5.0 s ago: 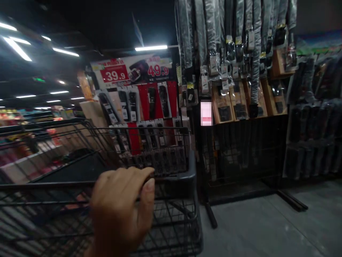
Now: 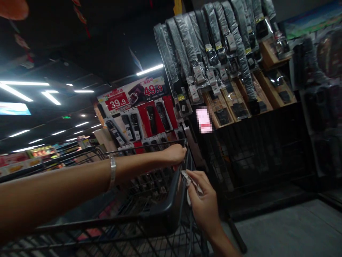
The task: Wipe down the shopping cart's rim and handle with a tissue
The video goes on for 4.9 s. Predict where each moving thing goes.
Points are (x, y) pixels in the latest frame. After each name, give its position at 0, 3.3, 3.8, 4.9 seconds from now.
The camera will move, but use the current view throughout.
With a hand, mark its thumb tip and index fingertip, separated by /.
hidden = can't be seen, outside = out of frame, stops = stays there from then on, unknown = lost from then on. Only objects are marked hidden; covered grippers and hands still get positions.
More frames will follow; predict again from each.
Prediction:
dark wire shopping cart: (110, 203) (101, 228) (96, 226) (99, 224)
crumpled white tissue: (189, 183) (175, 236) (160, 234) (149, 243)
left hand: (191, 147)/(184, 164) (86, 204)/(88, 221) (84, 202)/(84, 217) outside
right hand: (189, 181)/(184, 173) (177, 236)/(170, 237) (163, 237)/(157, 237) outside/(137, 251)

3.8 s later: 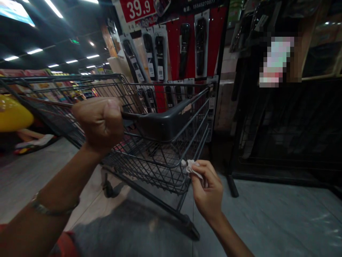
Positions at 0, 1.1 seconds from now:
crumpled white tissue: (192, 168) (181, 172)
left hand: (114, 102)/(114, 126) (158, 183)/(165, 179)
right hand: (193, 171)/(189, 170) (178, 182)/(169, 175)

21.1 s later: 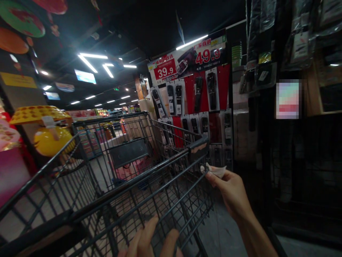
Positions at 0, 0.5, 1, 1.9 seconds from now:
dark wire shopping cart: hidden hidden (122, 191) (151, 194)
crumpled white tissue: (213, 171) (195, 213) (204, 179) (234, 199)
right hand: (206, 172)/(206, 168) (197, 218)/(194, 222) (211, 191)/(198, 179) (225, 204)/(223, 202)

